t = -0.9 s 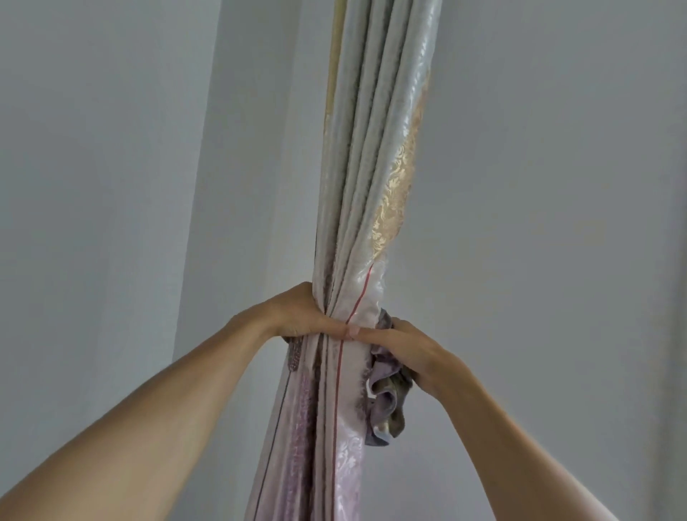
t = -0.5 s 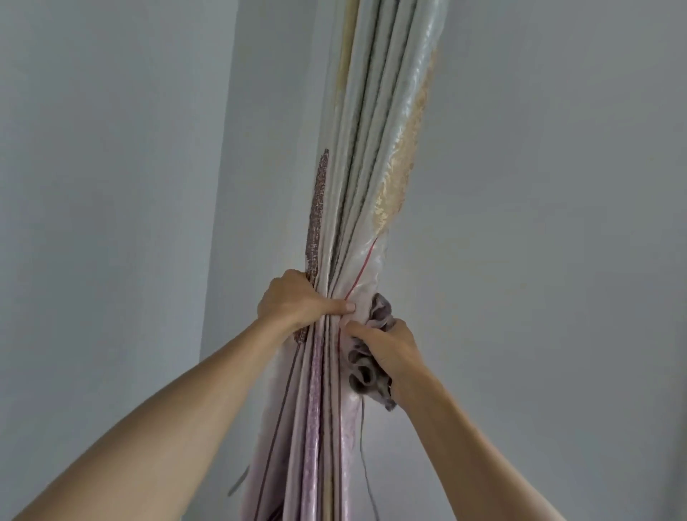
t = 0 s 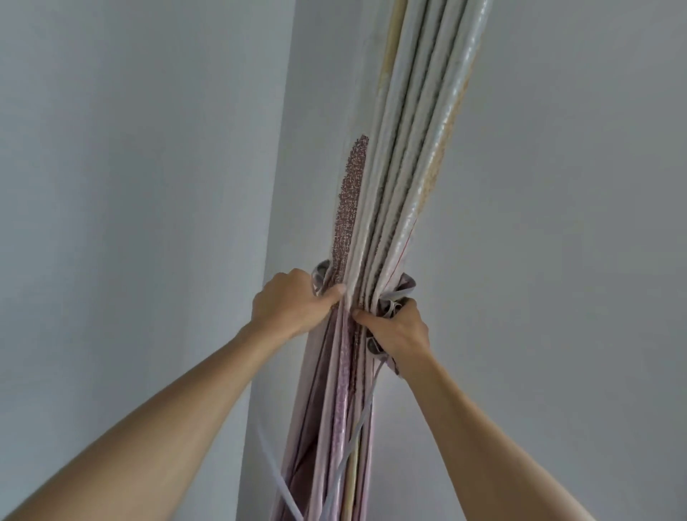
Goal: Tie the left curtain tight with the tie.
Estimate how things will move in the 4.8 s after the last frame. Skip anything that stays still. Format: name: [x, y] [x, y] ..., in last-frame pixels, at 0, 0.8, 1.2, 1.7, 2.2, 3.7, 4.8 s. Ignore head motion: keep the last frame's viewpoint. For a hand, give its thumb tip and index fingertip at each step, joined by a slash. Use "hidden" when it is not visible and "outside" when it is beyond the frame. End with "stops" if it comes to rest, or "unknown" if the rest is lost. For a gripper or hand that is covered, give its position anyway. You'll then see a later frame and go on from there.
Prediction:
cream and pink patterned curtain: [367, 256] [557, 316] [570, 316] [539, 316] [482, 298] [515, 300] [525, 292]
gray-purple ruffled curtain tie: [391, 317] [513, 347] [513, 342] [515, 355] [464, 359] [489, 341] [489, 356]
left hand: [344, 284]/[308, 306] [455, 363]/[460, 377] [458, 374]/[473, 383] [469, 366]/[473, 368] [446, 376]/[456, 362] [461, 341]/[453, 356] [473, 316]/[473, 347]
right hand: [354, 307]/[388, 307] [502, 392]/[497, 401] [483, 366]/[472, 374] [494, 377]/[493, 407] [448, 353]/[455, 378] [458, 363]/[456, 369] [510, 351]/[519, 376]

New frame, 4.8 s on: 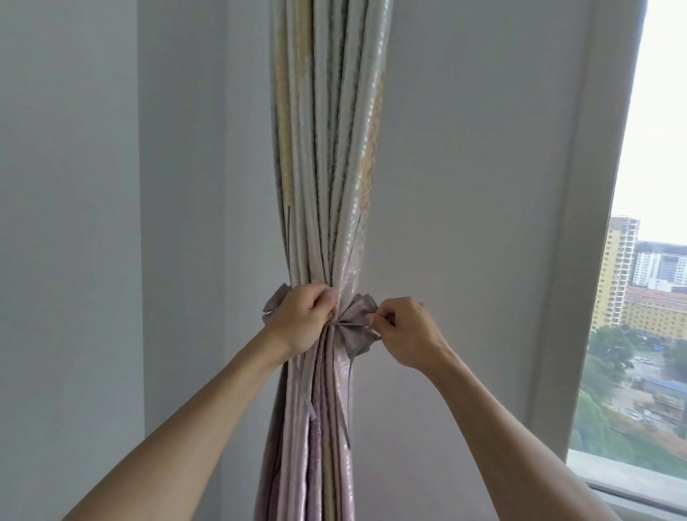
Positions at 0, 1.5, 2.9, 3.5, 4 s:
cream and pink patterned curtain: [324, 258] [276, 249] stops
gray-purple ruffled curtain tie: [352, 322] [291, 327] [298, 316] [321, 326] [307, 327]
left hand: [334, 289]/[334, 316] [256, 295]/[264, 304] [245, 313]/[253, 320] [297, 301]/[313, 312] [286, 293]/[287, 310]
right hand: [372, 316]/[380, 335] [306, 300]/[283, 298] [318, 317]/[318, 330] [314, 297]/[314, 310] [295, 300]/[293, 301]

